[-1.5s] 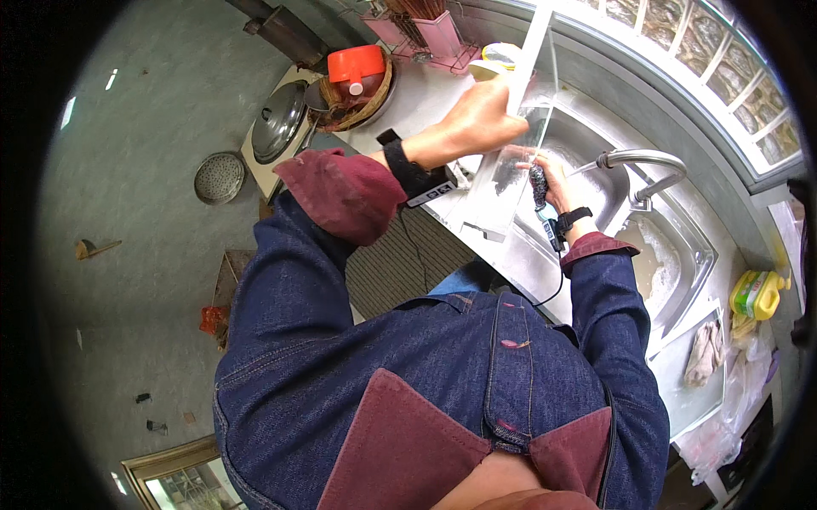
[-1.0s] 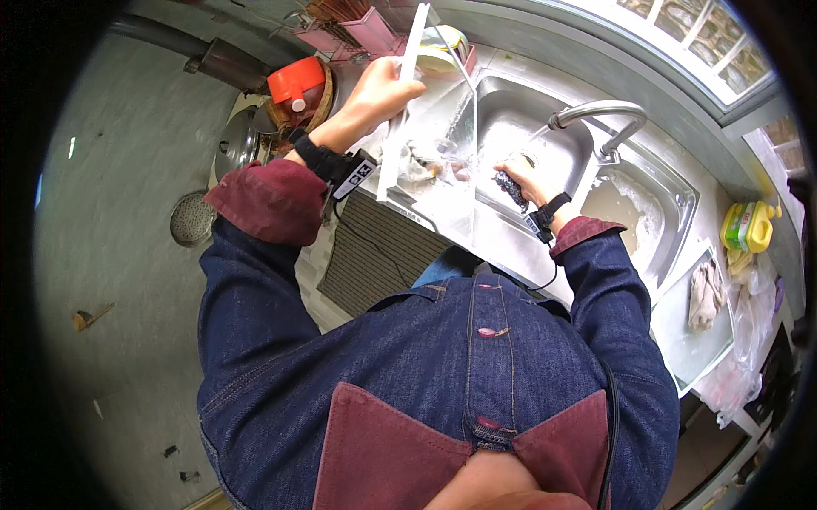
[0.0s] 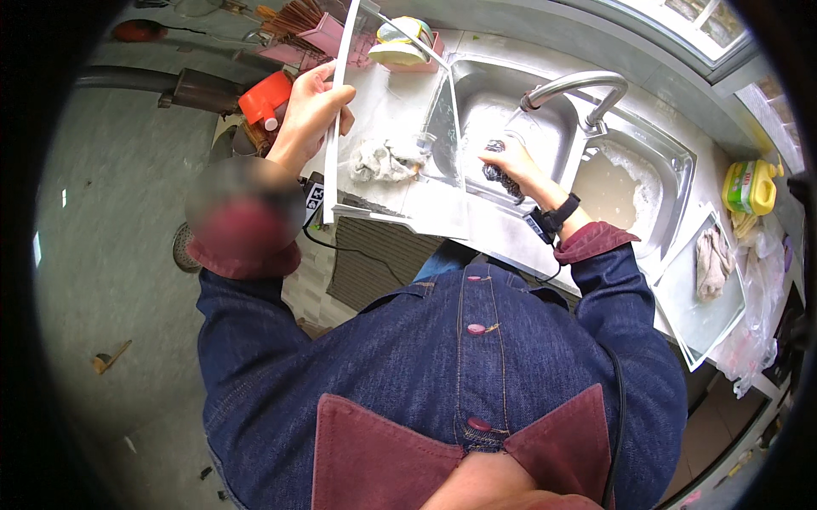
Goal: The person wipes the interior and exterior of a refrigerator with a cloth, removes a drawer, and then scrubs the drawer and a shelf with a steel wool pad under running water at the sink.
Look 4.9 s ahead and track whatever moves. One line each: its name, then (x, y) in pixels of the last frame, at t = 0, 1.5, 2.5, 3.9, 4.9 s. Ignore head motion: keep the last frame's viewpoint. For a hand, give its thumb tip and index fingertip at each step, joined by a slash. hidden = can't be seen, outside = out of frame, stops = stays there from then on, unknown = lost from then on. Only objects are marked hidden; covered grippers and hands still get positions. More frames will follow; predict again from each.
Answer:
white-framed glass shelf with side brackets: (396, 127) (413, 122) (420, 128) (339, 150) (397, 203)
steel wool pad: (499, 168) (450, 165) (528, 147) (529, 172) (530, 167)
left hand: (349, 95)/(360, 74) (371, 101)/(375, 65) (374, 104)/(374, 71) (277, 132)/(282, 116) (297, 209)/(307, 206)
right hand: (483, 152)/(482, 146) (446, 160)/(416, 124) (522, 153)/(535, 137) (525, 159)/(525, 150) (533, 158)/(530, 157)

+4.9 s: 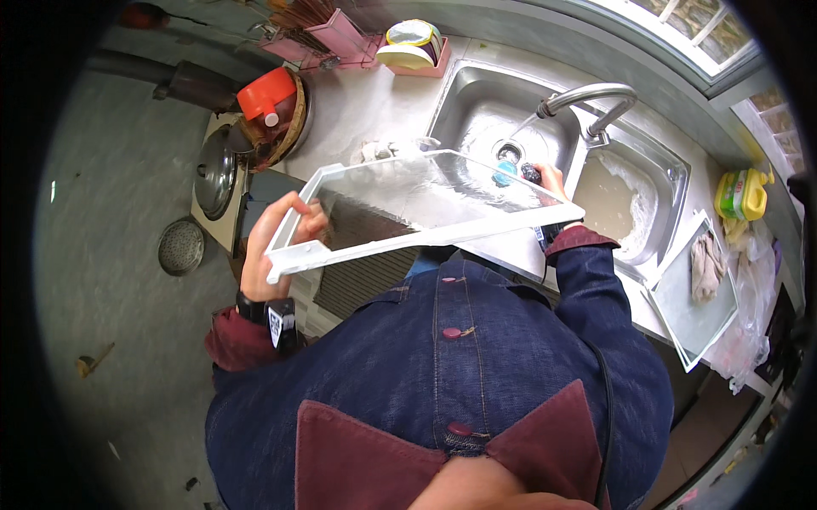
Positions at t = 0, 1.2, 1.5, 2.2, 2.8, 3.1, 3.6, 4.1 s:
white-framed glass shelf with side brackets: (415, 204) (377, 190) (364, 184) (379, 160) (374, 169) (374, 174) (377, 168) (365, 163)
steel wool pad: (531, 175) (567, 185) (556, 168) (556, 195) (568, 207) (587, 217) (597, 226) (637, 281)
left hand: (308, 207)/(319, 204) (270, 230)/(265, 236) (268, 229)/(261, 237) (320, 191)/(313, 181) (356, 207)/(330, 194) (354, 213)/(326, 198) (349, 208)/(332, 195) (330, 206)/(333, 204)
right hand: (534, 166)/(531, 166) (576, 174)/(564, 169) (560, 159)/(548, 159) (561, 186)/(552, 178) (570, 195)/(563, 186) (590, 203)/(581, 191) (603, 216)/(595, 207) (646, 277)/(651, 261)

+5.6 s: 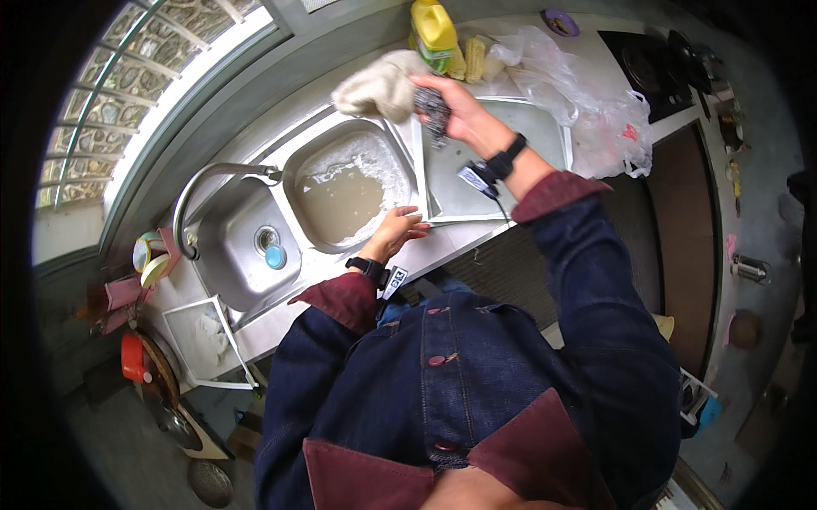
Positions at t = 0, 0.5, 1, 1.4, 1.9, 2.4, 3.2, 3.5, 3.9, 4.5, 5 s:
flat white-framed glass shelf: (495, 159) (492, 155) (498, 149) (474, 175) (347, 287) (227, 383) (208, 330) (206, 330) (198, 323) (204, 331) (204, 331)
steel wool pad: (433, 112) (574, 207) (578, 236) (583, 251) (511, 245) (347, 223) (355, 176) (358, 180) (273, 248) (249, 256) (251, 225)
beige cloth: (380, 87) (362, 80) stops
left hand: (420, 216)/(418, 210) (431, 211)/(422, 208) (446, 203)/(438, 199) (404, 238)/(399, 238) (307, 382)/(302, 335) (259, 433)/(236, 400) (236, 403)/(223, 372) (233, 392)/(220, 365) (227, 374)/(215, 347) (232, 375)/(223, 350) (243, 386)/(223, 353)
right hand: (414, 79)/(411, 85) (564, 186)/(565, 185) (571, 206)/(572, 210) (573, 226)/(571, 232) (486, 242)/(490, 243) (314, 208)/(324, 213) (359, 189)/(353, 165) (351, 181)/(354, 175) (277, 251)/(270, 238) (256, 269)/(240, 258) (253, 238)/(248, 231)

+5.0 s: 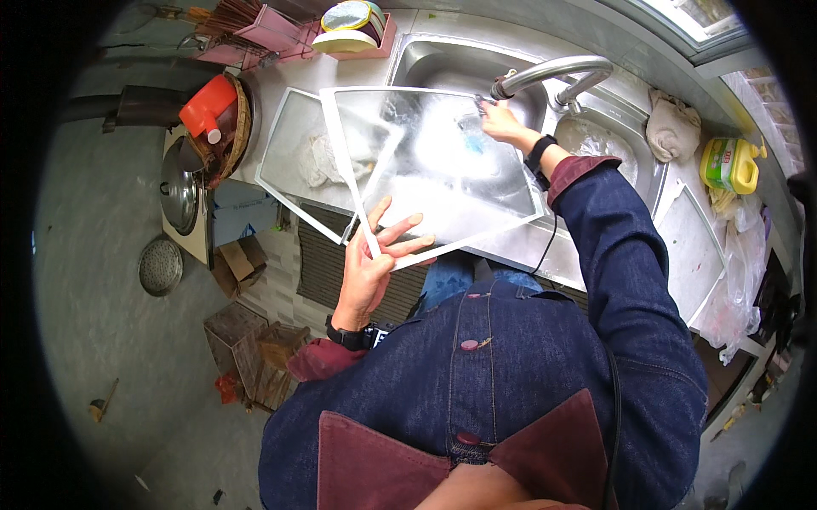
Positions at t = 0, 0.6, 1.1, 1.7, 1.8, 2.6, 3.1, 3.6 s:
flat white-framed glass shelf: (430, 168) (426, 160) (426, 156) (421, 158) (422, 157) (427, 158) (418, 161) (412, 159)
steel wool pad: (484, 105) (486, 94) (477, 86) (473, 93) (422, 87) (344, 82) (347, 90) (356, 142)
left hand: (394, 258)/(389, 199) (386, 257)/(384, 193) (384, 256)/(383, 191) (382, 254)/(381, 191) (382, 253)/(382, 190) (390, 249)/(391, 186) (386, 254)/(385, 191) (379, 246)/(378, 188)
right hand: (477, 118)/(472, 105) (474, 102)/(471, 80) (467, 100)/(468, 84) (469, 108)/(457, 90) (436, 108)/(417, 86) (367, 103)/(343, 84) (374, 115)/(351, 101) (377, 164)/(359, 149)

